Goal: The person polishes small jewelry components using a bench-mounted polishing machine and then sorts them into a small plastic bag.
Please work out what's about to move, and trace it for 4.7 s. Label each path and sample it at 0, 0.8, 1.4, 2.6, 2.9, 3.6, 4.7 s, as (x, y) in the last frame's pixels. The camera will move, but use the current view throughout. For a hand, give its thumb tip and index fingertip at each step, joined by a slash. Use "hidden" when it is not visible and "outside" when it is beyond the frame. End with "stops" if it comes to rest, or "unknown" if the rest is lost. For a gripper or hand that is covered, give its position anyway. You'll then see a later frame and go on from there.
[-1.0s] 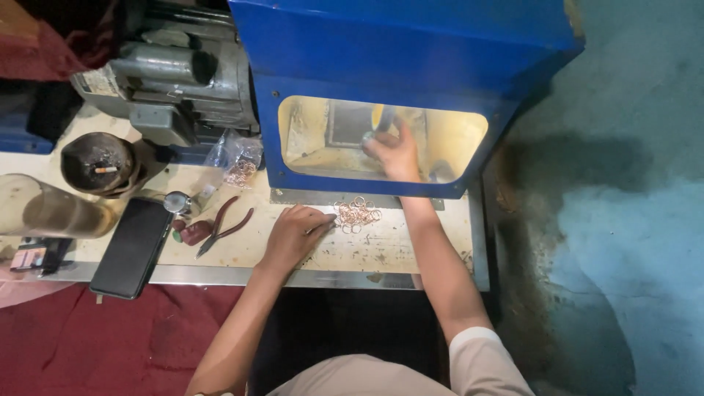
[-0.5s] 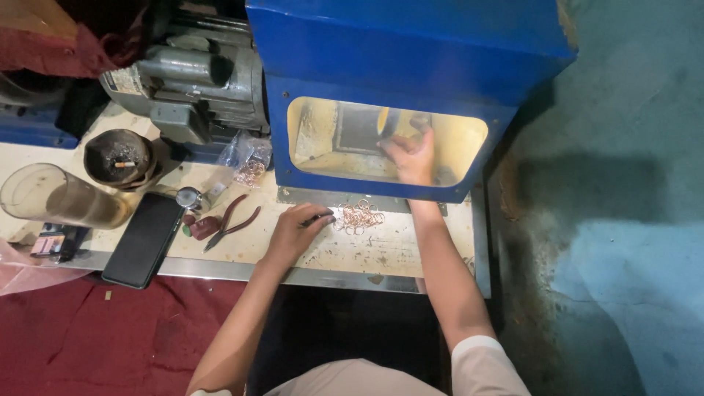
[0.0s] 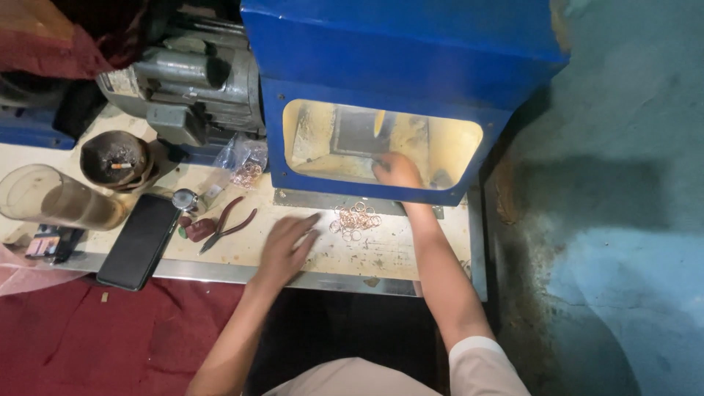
left hand: (316, 239)/(320, 227) (178, 268)/(193, 272) (283, 239)/(288, 226) (315, 167)/(320, 158) (307, 174)/(313, 168) (336, 140)/(347, 144) (347, 121)/(337, 123)
right hand: (373, 165)/(378, 156) (374, 165)/(378, 155) (377, 164)/(383, 153) (385, 149)/(391, 141) (386, 148)/(392, 140) (393, 110)/(402, 88) (434, 100)/(426, 97)

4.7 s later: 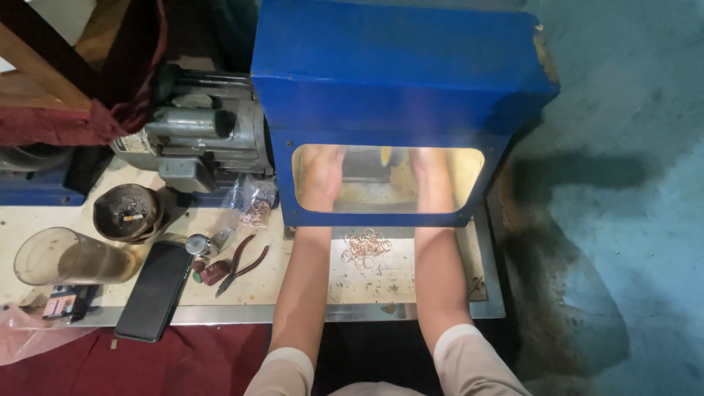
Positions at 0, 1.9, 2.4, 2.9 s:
yellow polishing wheel: (386, 155) (394, 135) (393, 137) (377, 143)
left hand: (340, 144)/(331, 146) (181, 319)/(188, 313) (203, 305)/(209, 309) (198, 311)/(197, 312)
right hand: (423, 117)/(415, 114) (389, 128)/(398, 118) (389, 128)/(401, 116) (424, 141)/(419, 132)

